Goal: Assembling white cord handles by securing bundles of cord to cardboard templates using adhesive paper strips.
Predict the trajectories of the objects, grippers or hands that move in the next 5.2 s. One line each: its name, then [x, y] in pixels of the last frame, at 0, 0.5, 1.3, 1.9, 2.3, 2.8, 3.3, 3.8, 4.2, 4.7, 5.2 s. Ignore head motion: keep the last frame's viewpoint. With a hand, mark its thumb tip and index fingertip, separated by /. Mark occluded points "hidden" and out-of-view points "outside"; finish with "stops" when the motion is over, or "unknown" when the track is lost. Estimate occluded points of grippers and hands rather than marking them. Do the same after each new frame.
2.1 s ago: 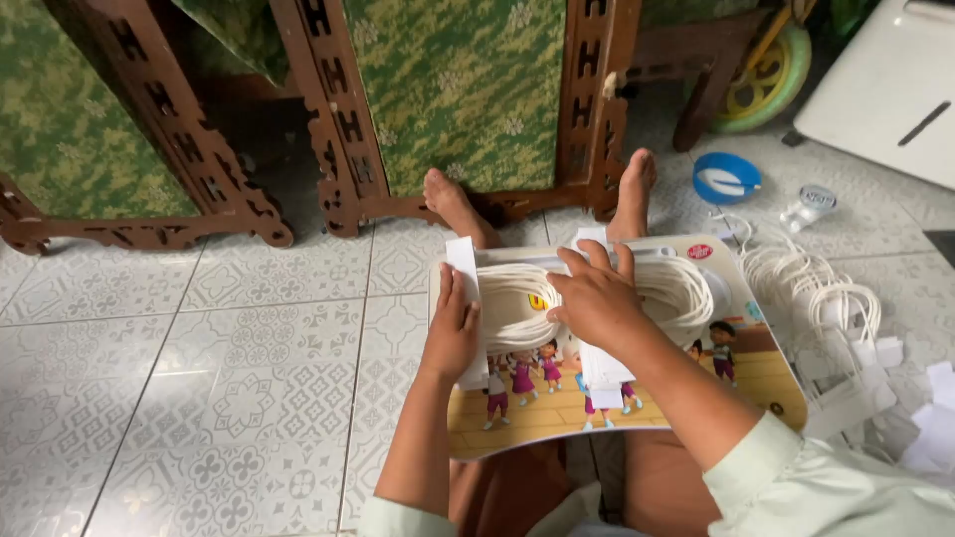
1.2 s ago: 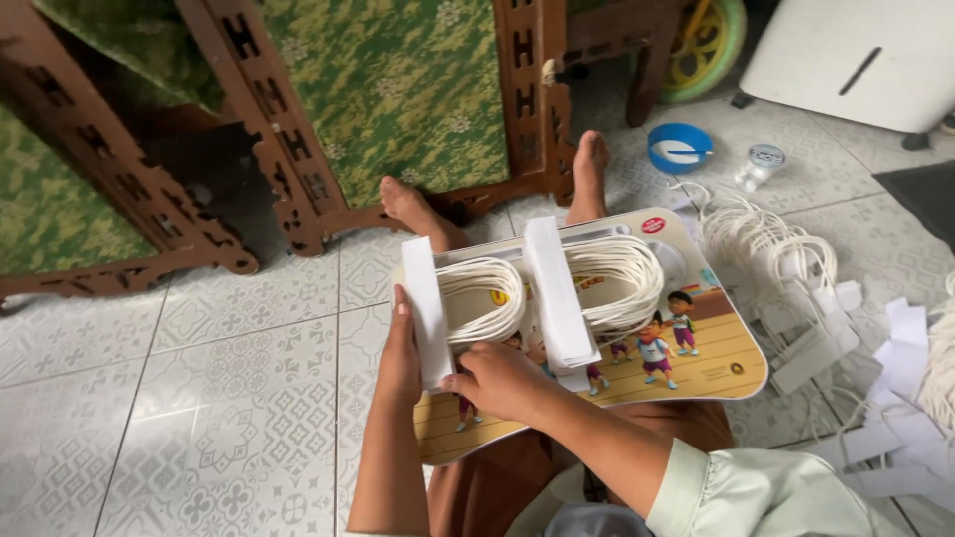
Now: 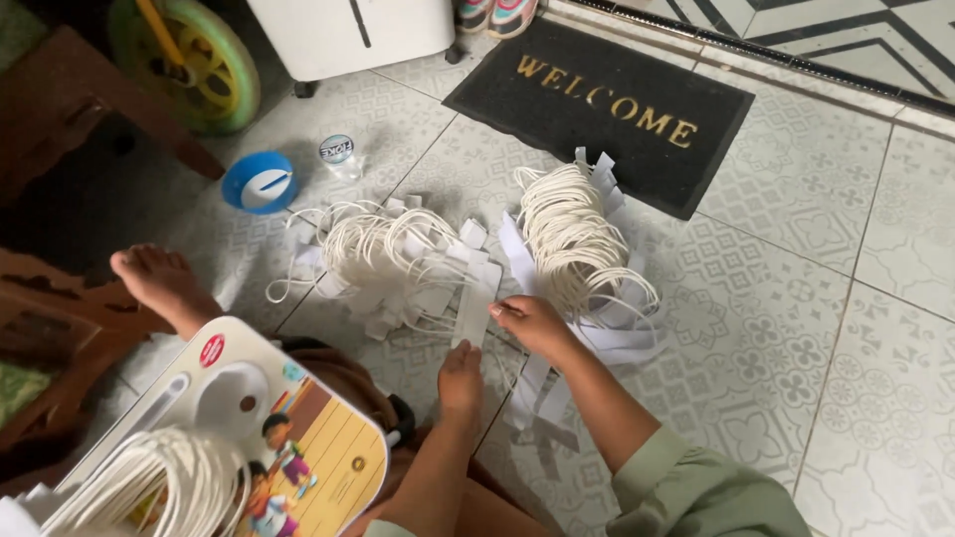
white cord handle with paper strip: [475, 306] [470, 312] [438, 313] [299, 515] outside outside outside outside outside outside outside
left hand: [475, 349]/[463, 342] [480, 333]/[463, 327] [407, 306]/[411, 297] outside outside outside outside outside outside outside outside
right hand: [494, 310]/[496, 310] [465, 271]/[465, 267] [467, 293]/[470, 286] outside outside outside outside outside outside outside outside

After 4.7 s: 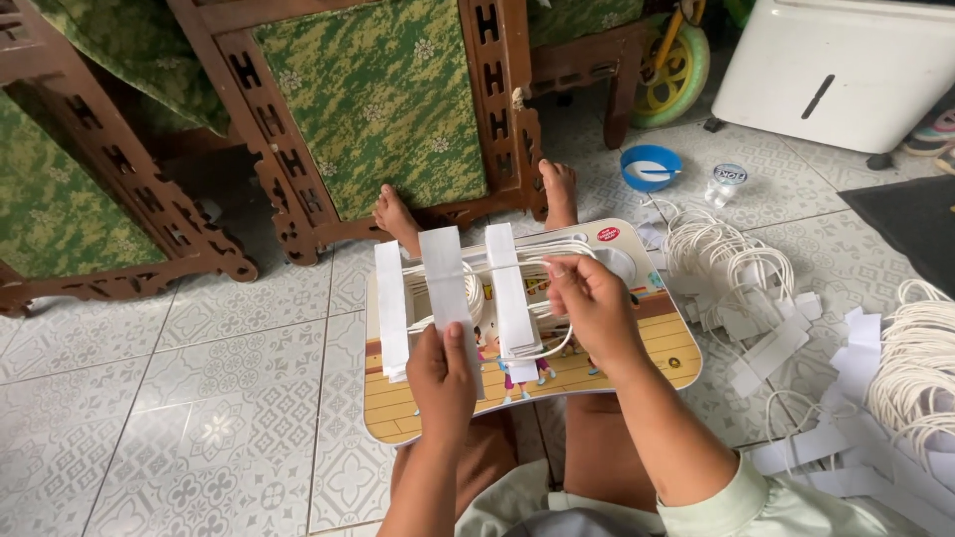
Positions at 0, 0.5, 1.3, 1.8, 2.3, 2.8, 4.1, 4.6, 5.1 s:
white cord handle with paper strip: [451, 307] [451, 308] [438, 311] [446, 312] [460, 313] [449, 311] [489, 310] [471, 324] [428, 327]
left hand: [450, 323]/[463, 351] [449, 328]/[463, 356] [430, 321]/[452, 347] [440, 321]/[461, 341] [454, 320]/[477, 332] [445, 322]/[463, 334] [456, 255]/[468, 267] [447, 317]/[462, 320] [428, 338]/[430, 330]
right hand: [553, 266]/[543, 264] [548, 267]/[541, 278] [551, 320]/[529, 313] [549, 313]/[533, 308] [545, 326]/[528, 334] [546, 324]/[529, 324] [527, 380]/[530, 386] [510, 399]/[513, 406] [411, 255]/[408, 230]

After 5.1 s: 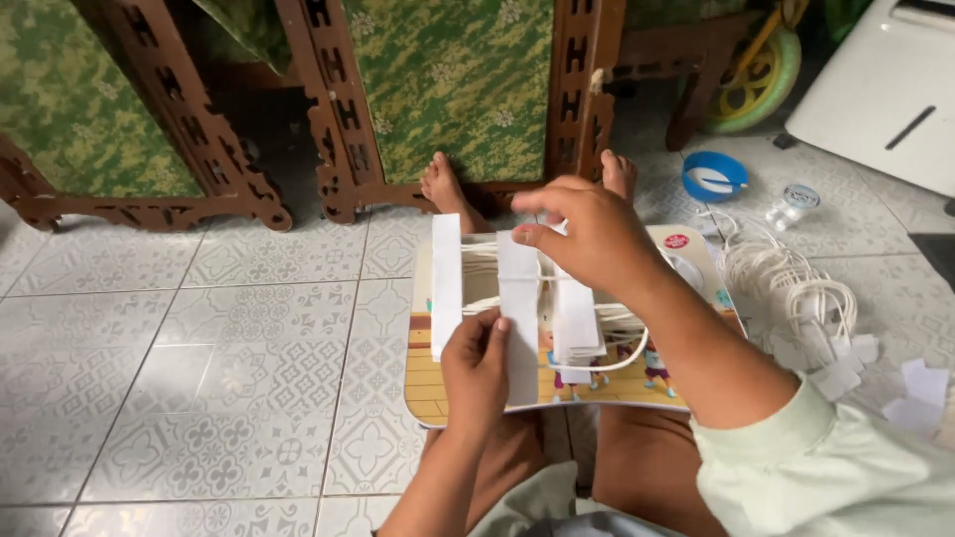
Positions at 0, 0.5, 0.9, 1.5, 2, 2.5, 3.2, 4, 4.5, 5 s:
white cord handle with paper strip: [519, 313] [455, 271] [451, 278] [452, 283] [447, 281] [438, 279] stops
white cord handle with paper strip: [836, 379] hidden hidden hidden hidden hidden [952, 398] [889, 398] [952, 360] outside
left hand: [504, 322]/[504, 313] [441, 317]/[429, 292] [430, 307]/[422, 291] [471, 329]/[416, 282] [462, 326]/[422, 284] [457, 302]/[419, 263] [887, 416]/[869, 402] [845, 422]/[802, 400] [907, 381]/[890, 359] [903, 326]/[882, 320]
right hand: [515, 235]/[515, 207] [448, 193]/[447, 193] [437, 210]/[442, 213] [438, 212]/[443, 217] [443, 216]/[443, 214] [515, 183]/[511, 181] [930, 412]/[918, 412] [888, 363]/[886, 366] outside outside

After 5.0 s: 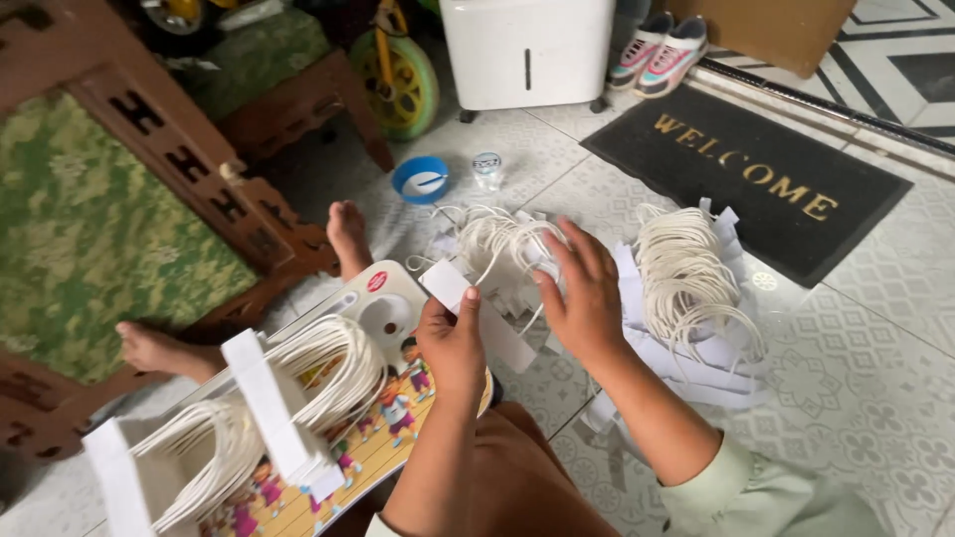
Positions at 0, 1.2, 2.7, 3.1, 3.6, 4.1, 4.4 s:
white cord handle with paper strip: [480, 316] [237, 495] [228, 487] [226, 491] [213, 490] [224, 487] [203, 494]
left hand: [474, 292]/[466, 293] [193, 452]/[211, 470] [192, 454]/[202, 463] [195, 449]/[205, 444] [180, 456]/[207, 468] [210, 460]/[227, 472] [166, 461]/[193, 473]
right hand: [536, 269]/[545, 232] [262, 413]/[259, 394] [337, 369]/[335, 387] [352, 353]/[338, 390] [347, 353]/[343, 401] [356, 337]/[329, 381] [368, 346]/[349, 421]

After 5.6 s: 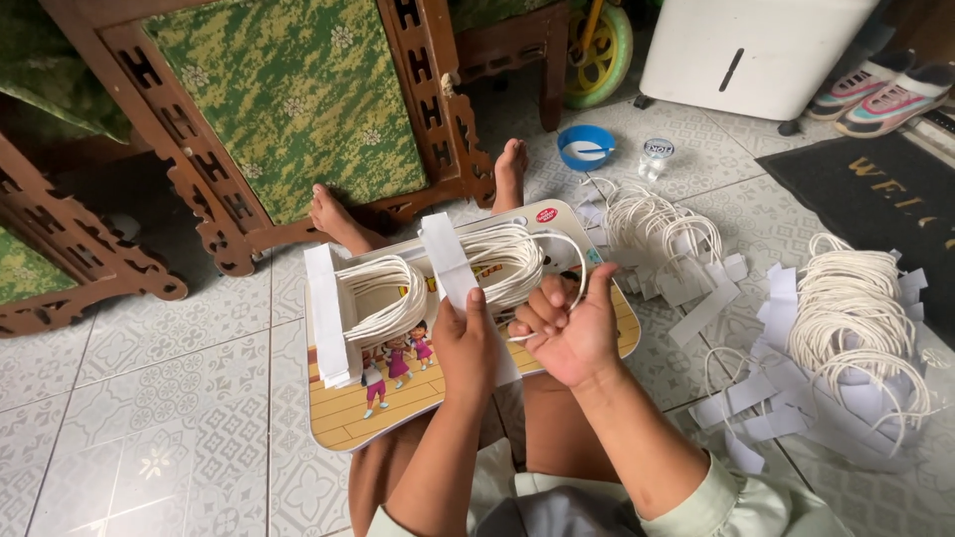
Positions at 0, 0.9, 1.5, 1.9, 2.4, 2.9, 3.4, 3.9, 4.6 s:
white cord handle with paper strip: [467, 301] [444, 307] [435, 312] [431, 314] [449, 321] [438, 327] [444, 326] [485, 293] [513, 294]
left hand: [475, 285]/[480, 301] [449, 296]/[457, 312] [444, 307]/[449, 317] [437, 307]/[443, 318] [465, 315]/[464, 330] [455, 321]/[456, 334] [460, 321]/[455, 331] [490, 357]/[494, 365] [489, 379]/[493, 375]
right hand: [624, 261]/[568, 305] [612, 247]/[563, 291] [564, 244]/[554, 288] [554, 242]/[546, 282] [479, 291]/[475, 272] [483, 287]/[480, 278] [463, 289]/[452, 269] [482, 243]/[501, 254] [528, 235]/[521, 242]

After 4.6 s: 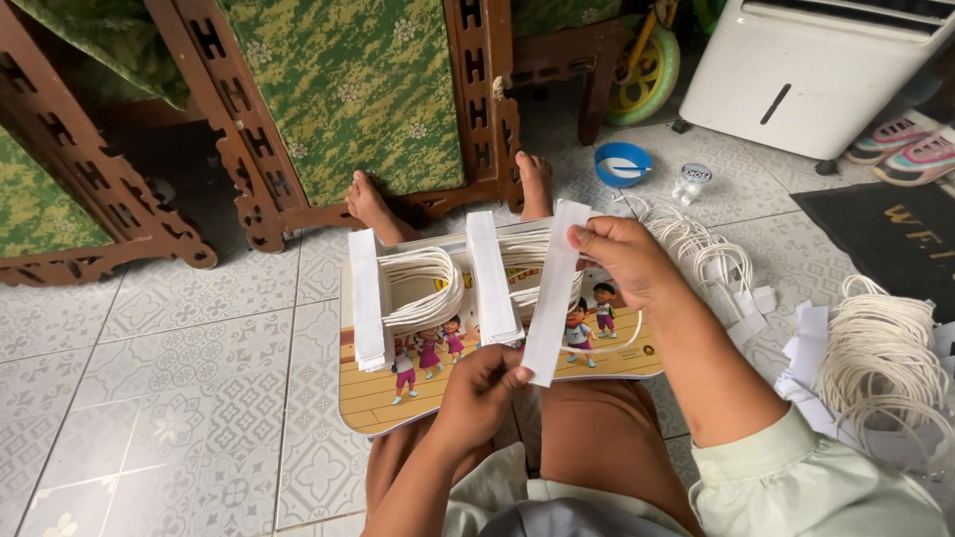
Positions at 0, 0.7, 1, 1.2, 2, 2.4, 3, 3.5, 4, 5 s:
white cord handle with paper strip: [555, 294] [502, 263] [490, 272] [491, 275] [487, 278] [479, 266] stops
left hand: [524, 375]/[528, 371] [503, 333]/[491, 301] [488, 322]/[476, 303] [488, 322]/[476, 304] [493, 328]/[496, 289] [492, 329]/[493, 290] [490, 329]/[500, 293] [490, 316]/[496, 285] [745, 352]/[757, 345] [728, 354]/[718, 343]
right hand: [576, 237]/[567, 243] [498, 205]/[511, 212] [479, 212]/[475, 199] [481, 220]/[476, 206] [484, 229]/[478, 215] [518, 186]/[506, 174] [568, 240]/[561, 224] [571, 235]/[575, 215] [738, 296]/[734, 290] [764, 304]/[769, 295]

